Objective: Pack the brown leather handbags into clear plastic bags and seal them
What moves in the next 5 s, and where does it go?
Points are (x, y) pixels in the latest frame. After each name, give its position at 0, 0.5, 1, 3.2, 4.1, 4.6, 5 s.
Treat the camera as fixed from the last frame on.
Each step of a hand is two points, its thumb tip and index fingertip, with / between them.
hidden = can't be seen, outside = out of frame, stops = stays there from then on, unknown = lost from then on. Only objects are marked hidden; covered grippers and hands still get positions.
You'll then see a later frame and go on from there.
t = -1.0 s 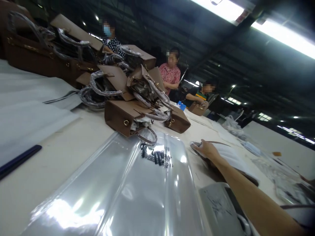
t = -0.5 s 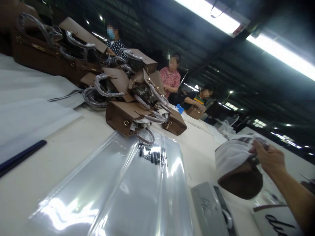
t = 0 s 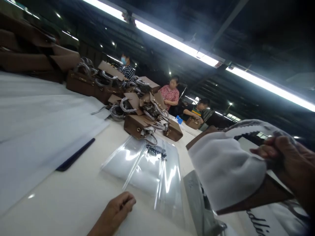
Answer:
brown handbag wrapped in white foam: (234, 170) (145, 220) (117, 228) stops
clear plastic bag: (145, 170) (145, 170) (145, 170) (150, 175) (149, 178) (151, 172) (150, 171)
left hand: (134, 201)/(131, 210) (65, 191)/(82, 185) (131, 181)/(133, 171) (134, 188)/(142, 175) (141, 190)/(139, 186) (147, 175)/(143, 175) (155, 166)/(151, 165)

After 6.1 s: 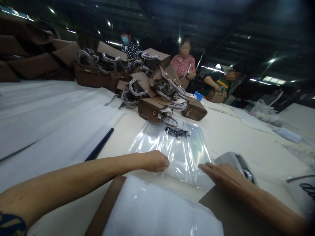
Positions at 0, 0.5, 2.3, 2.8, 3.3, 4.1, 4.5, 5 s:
clear plastic bag: (170, 152) (170, 147) (177, 153) (174, 154) (177, 151) (180, 147) (182, 149) (178, 151)
cardboard sheet, brown with white face: (234, 211) (229, 204) (241, 225) (254, 225) (198, 208) (176, 134) (178, 137) (186, 153)
left hand: (166, 169)/(163, 171) (196, 173)/(192, 157) (183, 147)/(181, 149) (185, 149)/(181, 150) (188, 147)/(184, 148) (190, 158)/(183, 158) (193, 153)/(187, 154) (194, 140)/(186, 142)
right hand: (213, 173)/(204, 174) (201, 164)/(210, 168) (212, 187)/(195, 186) (280, 214)/(264, 205) (242, 223)/(227, 205) (183, 146)/(182, 139) (184, 145)/(183, 139) unknown

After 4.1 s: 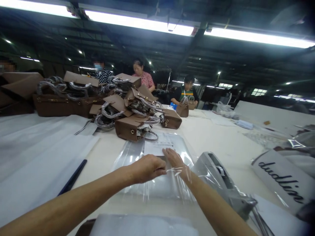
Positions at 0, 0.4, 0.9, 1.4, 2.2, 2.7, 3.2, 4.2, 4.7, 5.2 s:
clear plastic bag: (155, 164) (158, 165) (154, 168) (154, 165) (160, 169) stops
cardboard sheet, brown with white face: (158, 147) (161, 150) (169, 165) (184, 190) (184, 177) (167, 150) (164, 147) (163, 149) stops
white card with dudlin logo: (278, 220) (278, 220) (278, 220) (278, 220) (278, 220) (278, 220) (278, 220) outside outside outside
left hand: (166, 172)/(160, 174) (168, 166)/(163, 169) (166, 153)/(161, 156) (169, 154)/(165, 156) (171, 162)/(166, 164) (173, 166)/(169, 170) (174, 165)/(169, 169) unknown

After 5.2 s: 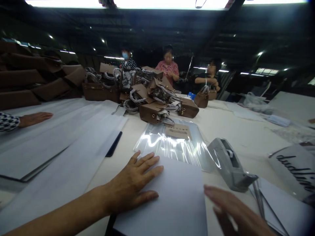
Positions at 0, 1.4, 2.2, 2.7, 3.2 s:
white card with dudlin logo: (165, 200) (168, 180) stops
left hand: (156, 197)/(164, 171) (173, 140)/(171, 143) (134, 142)/(135, 140) (155, 136)/(152, 139) (141, 141)/(141, 136)
right hand: (210, 204)/(202, 193) (181, 142)/(183, 144) (204, 167)/(205, 165) (176, 152)/(175, 147) (206, 164)/(209, 162)

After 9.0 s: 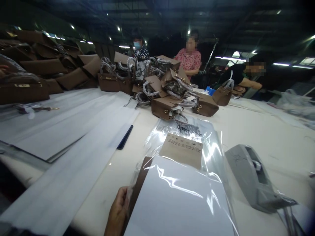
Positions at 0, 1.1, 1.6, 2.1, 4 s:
brown handbag wrapped in white foam: (170, 200) (230, 117) (201, 168) (179, 208) (212, 216)
clear plastic bag: (180, 177) (236, 117) (210, 156) (188, 197) (218, 209)
white card with dudlin logo: (177, 200) (211, 166) (202, 220) outside (186, 193)
left hand: (133, 191)/(134, 193) (150, 63)/(148, 70) (165, 16)/(158, 27) (148, 94)/(145, 110) (146, 191)/(150, 181)

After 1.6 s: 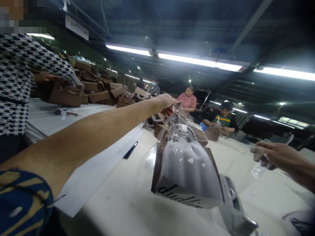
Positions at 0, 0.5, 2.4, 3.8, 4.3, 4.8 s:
brown handbag wrapped in white foam: (187, 167) (174, 179) (191, 200) (184, 190) (222, 198) (209, 207)
clear plastic bag: (192, 161) (179, 174) (194, 195) (191, 190) (229, 183) (211, 195)
white card with dudlin logo: (185, 195) (162, 199) (177, 188) (168, 185) (211, 220) (196, 229)
left hand: (178, 102)/(176, 105) (167, 124)/(165, 131) (152, 182)/(153, 180) (211, 156)/(208, 153) (192, 120)/(192, 118) (182, 134)/(178, 137)
right hand: (255, 145)/(255, 153) (231, 174)/(228, 170) (210, 154)/(208, 162) unknown

